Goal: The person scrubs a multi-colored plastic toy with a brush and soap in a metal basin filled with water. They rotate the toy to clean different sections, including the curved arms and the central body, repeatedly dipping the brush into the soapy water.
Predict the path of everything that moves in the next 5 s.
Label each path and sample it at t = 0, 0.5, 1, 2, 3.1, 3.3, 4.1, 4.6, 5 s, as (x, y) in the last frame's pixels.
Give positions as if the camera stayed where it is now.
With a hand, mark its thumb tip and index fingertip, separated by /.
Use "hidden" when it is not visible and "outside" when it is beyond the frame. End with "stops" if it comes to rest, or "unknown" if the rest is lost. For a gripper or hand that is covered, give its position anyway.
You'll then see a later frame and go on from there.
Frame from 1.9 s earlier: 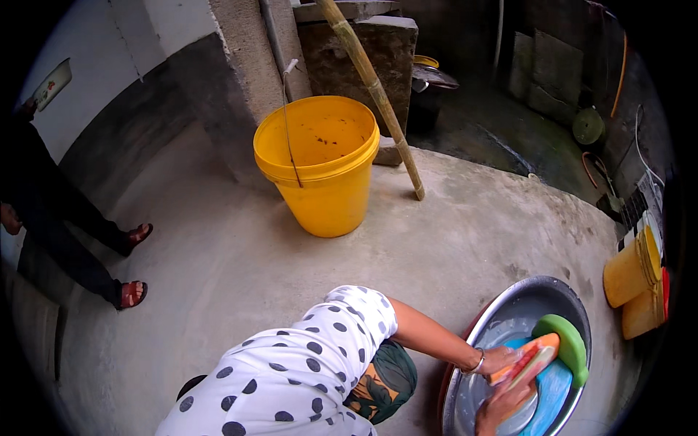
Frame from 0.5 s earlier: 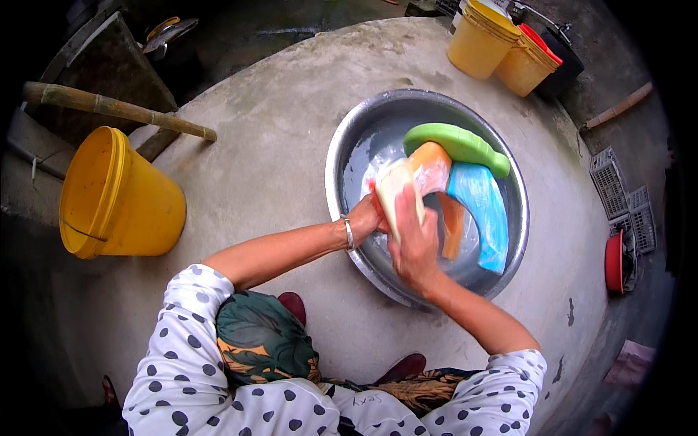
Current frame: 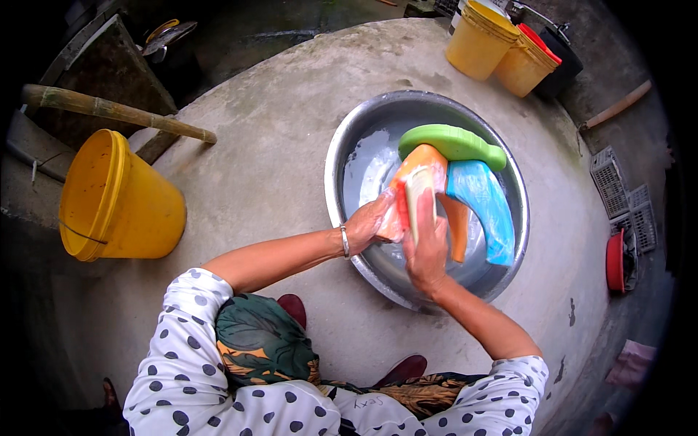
green, orange and blue plastic toy stool: (445, 180) (454, 186) (435, 170) (445, 175) (449, 195) (449, 194) (455, 196) (453, 193) (449, 186)
cream scrub brush with red bristles: (418, 202) (435, 189) (442, 167) (431, 172) (471, 159) (484, 189) (515, 194) (510, 189) (474, 208)
left hand: (388, 190)/(408, 199) (427, 234)/(431, 213) (416, 230)/(413, 219) (403, 231)/(405, 207) (392, 212)/(407, 186) (389, 212)/(404, 181) (397, 165)/(409, 162) (434, 277)/(438, 209) (414, 251)/(428, 201)
right hand: (410, 231)/(428, 194) (426, 221)/(451, 186) (425, 186)/(436, 175) (422, 204)/(442, 164) (490, 178)/(475, 175) (501, 209)/(488, 205) (516, 215)/(519, 194) (511, 208)/(507, 188) (497, 230)/(480, 213)

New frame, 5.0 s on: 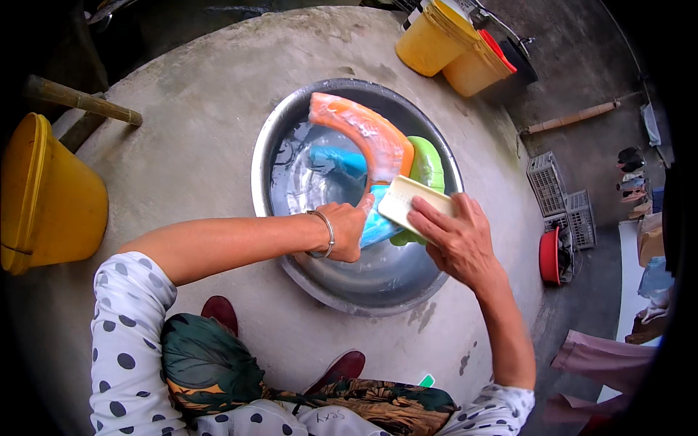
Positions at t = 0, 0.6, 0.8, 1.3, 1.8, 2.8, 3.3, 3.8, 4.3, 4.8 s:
green, orange and blue plastic toy stool: (387, 180) (405, 227) (405, 236) (401, 238) (401, 239) (400, 241) (400, 241) (403, 240) (395, 241) (403, 243)
cream scrub brush with red bristles: (416, 206) (437, 251) (442, 248) (429, 260) (425, 278) (424, 286) (443, 266) (462, 224) (442, 191) (456, 189)
left hand: (347, 247)/(363, 194) (334, 280)/(374, 240) (331, 283)/(376, 245) (324, 282)/(372, 244) (319, 284)/(368, 245) (313, 282)/(364, 245) (308, 277)/(362, 242) (310, 275)/(368, 241) (299, 255)/(346, 231) (294, 253)/(342, 232)
right hand: (439, 230)/(421, 212) (458, 267)/(443, 264) (458, 264)/(445, 258) (442, 279)/(436, 270) (446, 297)/(430, 282) (440, 303)/(427, 285) (448, 285)/(445, 269) (465, 248)/(472, 219) (444, 208)/(436, 202) (457, 208)/(451, 209)

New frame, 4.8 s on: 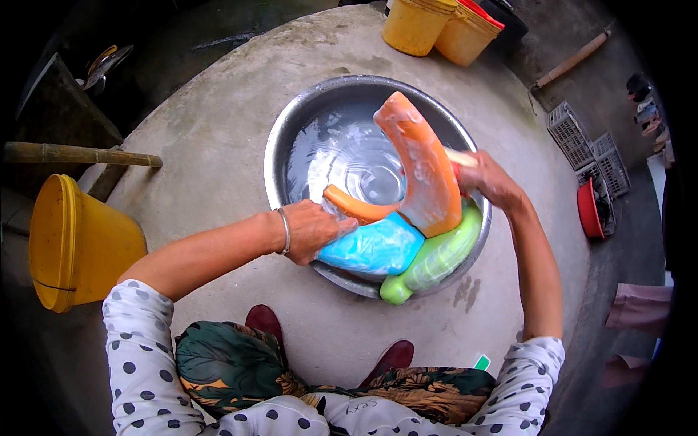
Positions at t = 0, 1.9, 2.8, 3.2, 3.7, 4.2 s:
green, orange and blue plastic toy stool: (412, 223) (398, 158) (419, 176) (420, 175) (419, 178) (404, 172)
cream scrub brush with red bristles: (458, 159) (473, 189) (488, 298) (458, 312) stops
green soap bar: (481, 363) (481, 363) (481, 363) (481, 363) (469, 371) (467, 370)
left hand: (310, 252)/(352, 225) (326, 94)/(341, 107) (361, 193)/(371, 192) (357, 192)/(365, 193) (358, 194)/(366, 194) (345, 199)/(357, 201)
right hand: (456, 176)/(452, 179) (471, 205)/(466, 195) (493, 303)/(488, 299) (460, 338)/(458, 341) (459, 369)/(475, 371) (457, 374)/(479, 368)

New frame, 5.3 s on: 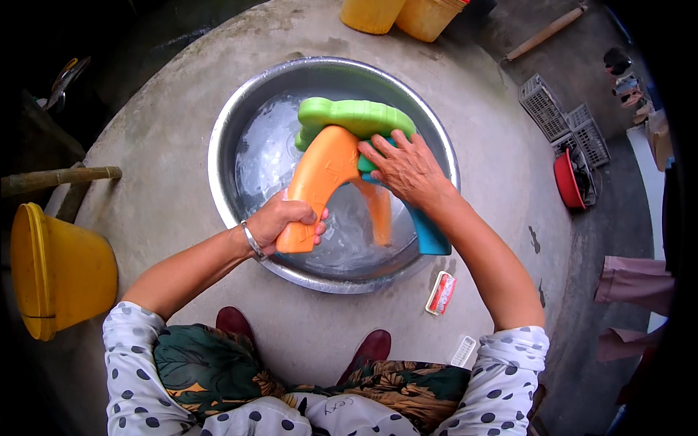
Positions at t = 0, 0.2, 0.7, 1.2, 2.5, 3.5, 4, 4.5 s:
green, orange and blue plastic toy stool: (358, 158) (356, 158) (360, 161) (361, 156) (362, 154) (354, 152) (418, 195) (437, 227)
green soap bar: (373, 159) (399, 211) (390, 174) (343, 171) (284, 215) (318, 154) (378, 209) (421, 252)
left hand: (310, 221)/(327, 194) (310, 222)/(327, 193) (309, 225)/(325, 198) (306, 179)/(330, 193) (289, 183)/(324, 192) (360, 238)/(356, 219) (410, 303)/(413, 257) (401, 333)/(403, 288)
right hand: (379, 174)/(364, 151) (410, 228)/(390, 210) (397, 192)/(381, 175) (339, 179)/(354, 146) (296, 236)/(282, 185) (342, 169)/(359, 162) (430, 232)/(437, 223) (433, 272)/(439, 245)

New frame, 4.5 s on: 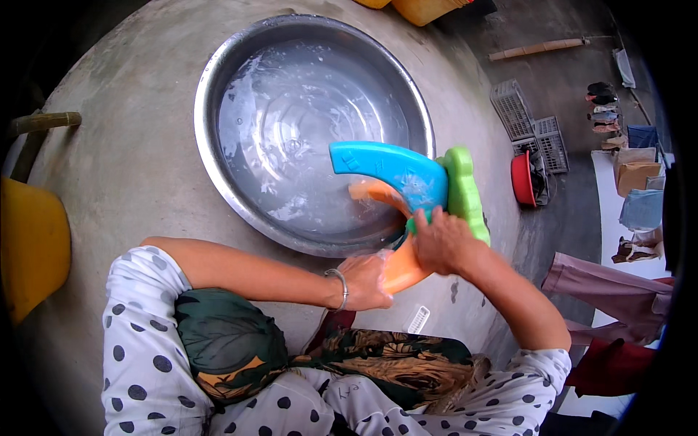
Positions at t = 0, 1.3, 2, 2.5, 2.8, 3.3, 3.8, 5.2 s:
green, orange and blue plastic toy stool: (425, 202) (465, 219) (472, 192) (437, 198) (440, 193) (446, 175) (423, 152) (333, 118)
green soap bar: (416, 223) (443, 267) (613, 287) (548, 285) (487, 257) (514, 244) (519, 212) hidden
left hand: (388, 300)/(386, 257) (433, 288)/(440, 281) (435, 247)/(426, 224) (444, 225)/(431, 202) (439, 254)/(417, 203) (431, 241)/(435, 204) (426, 187)/(422, 187) (250, 196)/(259, 196)
right hand: (419, 243)/(423, 218) (415, 274)/(405, 269) (526, 234)/(490, 190) (506, 266)/(512, 242) (447, 238)/(451, 229) (458, 219)/(456, 212) (456, 186)/(450, 174) (407, 97)/(398, 68)

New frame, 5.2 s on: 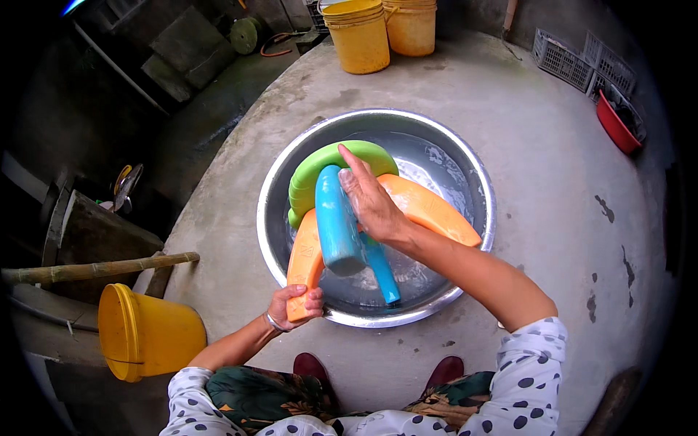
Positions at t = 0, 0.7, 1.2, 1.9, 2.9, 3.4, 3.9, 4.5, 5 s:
green, orange and blue plastic toy stool: (349, 207) (342, 201) (350, 210) (349, 195) (346, 198) (339, 199) (354, 199) (365, 201) (367, 203)
cream scrub brush with red bristles: (510, 308) (510, 308) (510, 308) (510, 308) (505, 299) (517, 247) (381, 213) (402, 239) (396, 249)
green soap bar: hidden (326, 227) (361, 215) (560, 355) (544, 356) stops
left hand: (301, 287)/(314, 286) (297, 285)/(308, 285) (302, 279)/(311, 283) (287, 259)/(297, 259) (300, 266)/(307, 264) (312, 267)/(319, 262) (314, 256)/(320, 247) (317, 249)/(322, 236) (321, 256)/(326, 241)
right hand: (340, 175)/(341, 149) (327, 249)/(295, 209) (352, 219)/(325, 185) (564, 330)/(563, 336) (496, 305)/(516, 297) (505, 257)/(516, 232) (412, 228)/(389, 197) (419, 264)/(406, 229) (418, 268)/(398, 244)

